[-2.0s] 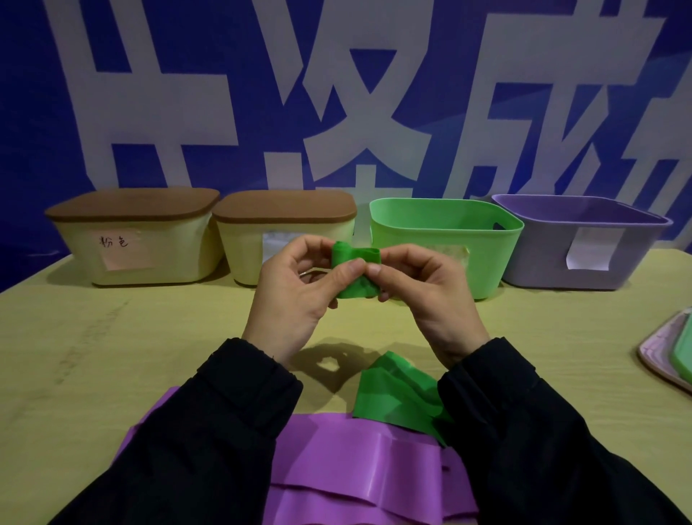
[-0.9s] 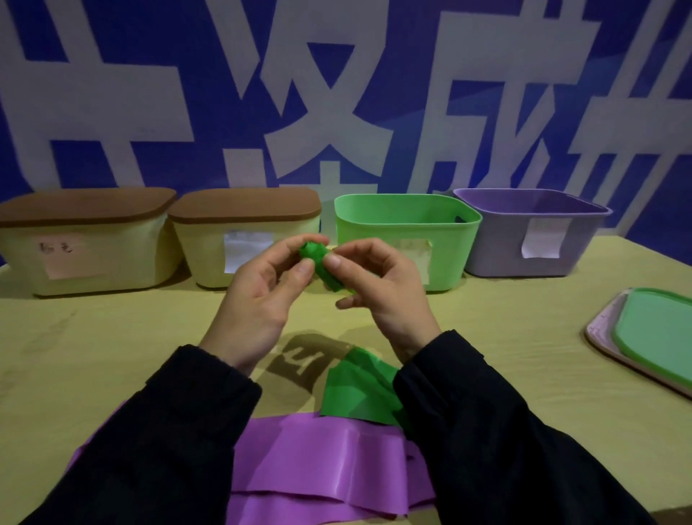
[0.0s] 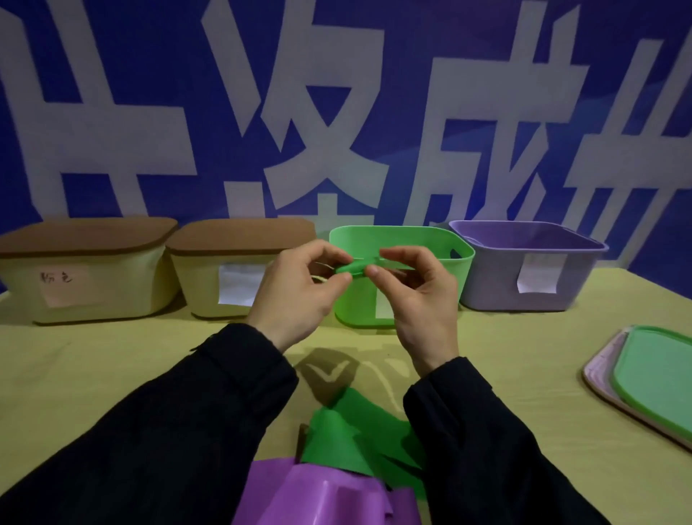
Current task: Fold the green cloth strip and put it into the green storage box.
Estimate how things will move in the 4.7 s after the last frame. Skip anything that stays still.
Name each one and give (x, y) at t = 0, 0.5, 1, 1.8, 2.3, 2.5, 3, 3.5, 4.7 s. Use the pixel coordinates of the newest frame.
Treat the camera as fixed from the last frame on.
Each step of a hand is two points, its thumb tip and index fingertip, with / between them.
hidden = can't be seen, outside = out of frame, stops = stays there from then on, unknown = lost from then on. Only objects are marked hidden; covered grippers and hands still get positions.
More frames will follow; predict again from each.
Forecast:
green cloth strip: (355, 267) (393, 244) hidden hidden hidden hidden hidden hidden hidden
green cloth strip: (362, 442) (362, 442) (362, 442) (309, 366) (306, 362) (308, 361) (307, 372) (302, 376) (303, 379)
left hand: (349, 272)/(351, 261) (388, 242)/(384, 242) (348, 283)/(348, 288) (280, 313)/(275, 313) (303, 322)/(303, 310) (296, 318)/(299, 314) (284, 315)/(292, 311) stops
right hand: (370, 268)/(380, 255) (400, 256)/(401, 238) (359, 290)/(356, 287) (349, 321)/(342, 328) (301, 315)/(295, 295) (304, 313)/(302, 315) (309, 317)/(302, 315) (308, 318)/(301, 305) (302, 321)/(301, 309)

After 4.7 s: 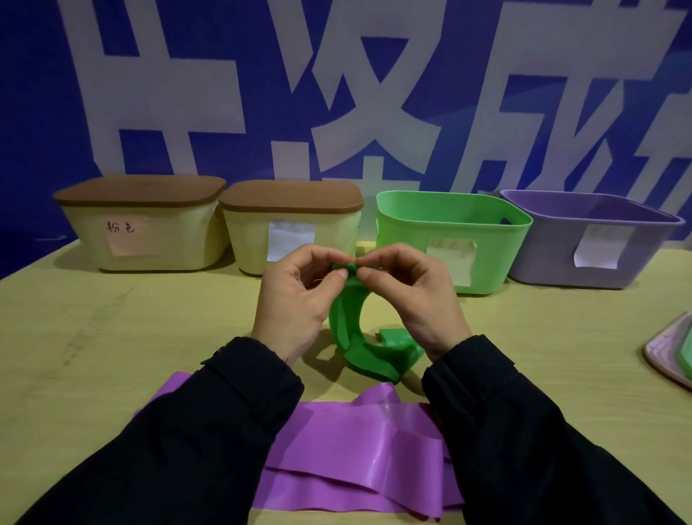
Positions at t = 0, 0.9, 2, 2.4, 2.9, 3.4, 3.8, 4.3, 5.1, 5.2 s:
green cloth strip: (353, 333) (359, 325) (369, 307) (353, 310) (379, 292) (374, 295) stops
left hand: (344, 272)/(351, 261) (351, 271)/(354, 255) (341, 252)/(337, 262) (342, 260)/(351, 252) (357, 269)/(360, 249) (344, 259)/(347, 244) (354, 269)/(348, 250) (346, 266)/(349, 249) (354, 267)/(358, 257) (362, 275)/(359, 257)
right hand: (359, 275)/(360, 262) (364, 269)/(363, 260) (385, 253)/(382, 238) (361, 261)/(360, 262) (374, 260)/(376, 258) (361, 268)/(355, 256) (365, 265)/(363, 260) (363, 268)/(352, 254) (363, 266)/(363, 264) (364, 267)/(363, 263)

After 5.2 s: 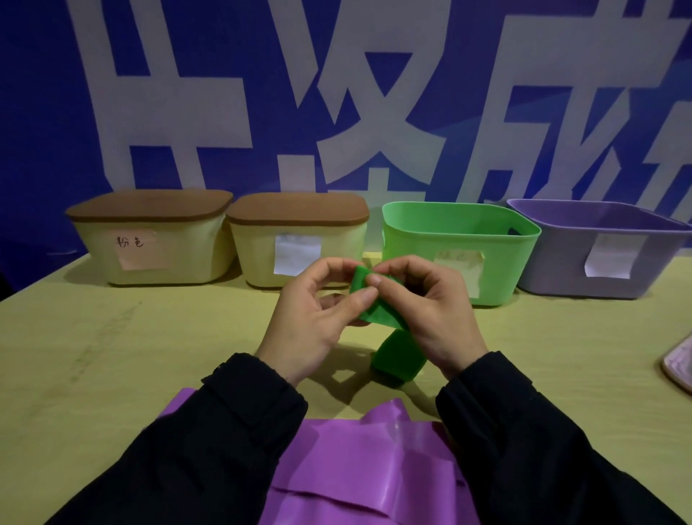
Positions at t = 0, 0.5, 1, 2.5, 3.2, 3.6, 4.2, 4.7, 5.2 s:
green cloth strip: (382, 312) (381, 303) (379, 302) (381, 293) (382, 300) stops
left hand: (369, 289)/(366, 270) (365, 286)/(362, 263) (354, 281)/(358, 259) (354, 276)/(367, 259) (352, 281)/(363, 261) (365, 291)/(367, 262) (357, 279)/(365, 254) (352, 279)/(357, 263) (364, 287)/(365, 262)

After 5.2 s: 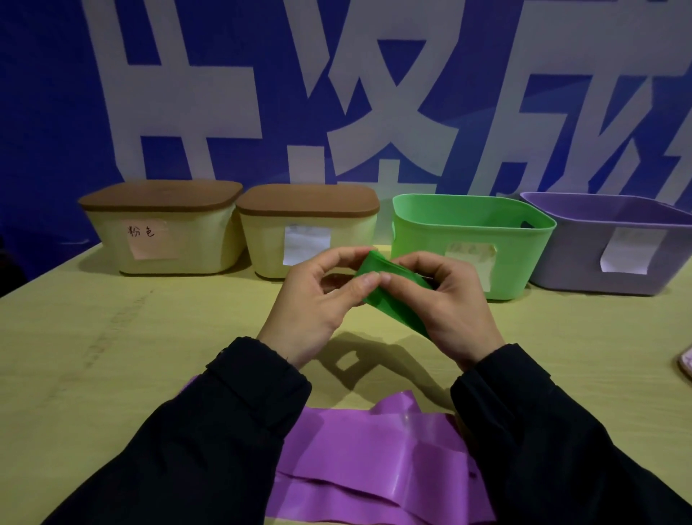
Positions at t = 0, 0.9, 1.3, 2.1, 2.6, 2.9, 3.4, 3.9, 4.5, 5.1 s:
green cloth strip: (391, 293) (394, 292) (393, 281) (385, 273) (387, 277) (385, 272) (385, 276) (392, 274) (392, 272) (391, 268)
left hand: (375, 278)/(377, 253) (369, 273)/(369, 239) (363, 268)/(369, 248) (367, 263)/(360, 241) (362, 268)/(378, 250) (377, 270)/(369, 250) (377, 276)/(364, 255) (375, 281)/(370, 256) (358, 268)/(367, 248) (373, 274)/(360, 249)
right hand: (379, 278)/(381, 279) (382, 279)/(378, 274) (383, 273)/(389, 275) (389, 268)/(397, 256) (387, 265)/(388, 258) (390, 260)/(391, 255) (395, 262)/(395, 258) (406, 257)/(405, 256) stops

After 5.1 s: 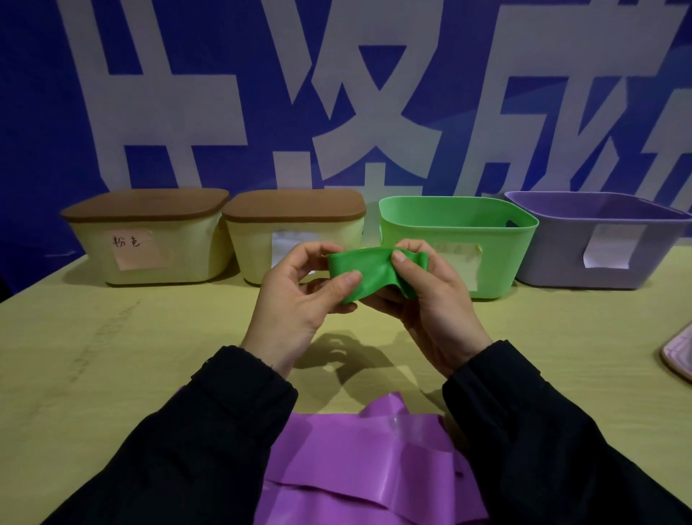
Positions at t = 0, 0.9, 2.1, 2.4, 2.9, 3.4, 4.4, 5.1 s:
green cloth strip: (375, 272) (371, 272) (365, 274) (363, 267) (356, 271) (355, 271) (358, 269) (374, 286)
left hand: (357, 278)/(344, 253) (348, 268)/(348, 246) (350, 269)/(342, 239) (343, 265)/(341, 239) (332, 262)/(339, 239) (347, 269)/(339, 249) (356, 274)/(351, 251) (363, 286)/(375, 250)
right hand: (390, 254)/(390, 257) (379, 258)/(380, 254) (372, 266)/(368, 261) (372, 268)/(365, 259) (367, 272)/(358, 259) (366, 272)/(363, 263) (370, 268)/(372, 262) (392, 252)/(405, 232)

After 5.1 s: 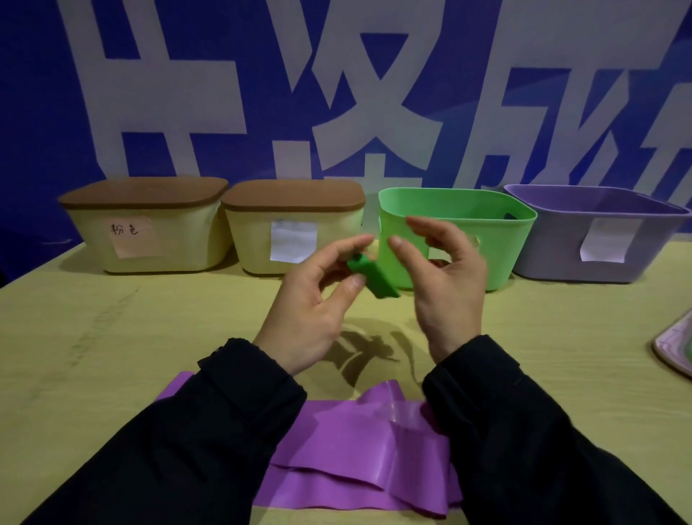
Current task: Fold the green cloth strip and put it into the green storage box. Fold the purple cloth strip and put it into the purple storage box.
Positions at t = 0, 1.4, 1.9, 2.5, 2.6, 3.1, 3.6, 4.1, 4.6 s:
green cloth strip: (373, 275) (355, 262) (431, 196) hidden hidden hidden hidden hidden hidden
green box lid: hidden outside outside outside outside outside outside (665, 210) (465, 189)
left hand: (362, 275)/(374, 239) (352, 270)/(349, 253) (425, 201)/(421, 191) (426, 197)/(426, 200) (426, 197)/(426, 200) (468, 240)/(467, 243) (641, 325)/(625, 315) (509, 259)/(483, 238) (391, 184)/(375, 185)
right hand: (391, 242)/(404, 222) (369, 272)/(375, 264) (439, 200)/(446, 192) (450, 203)/(449, 208) (452, 198)/(452, 205) (470, 246)/(467, 255) outside outside (550, 188)/(576, 175)

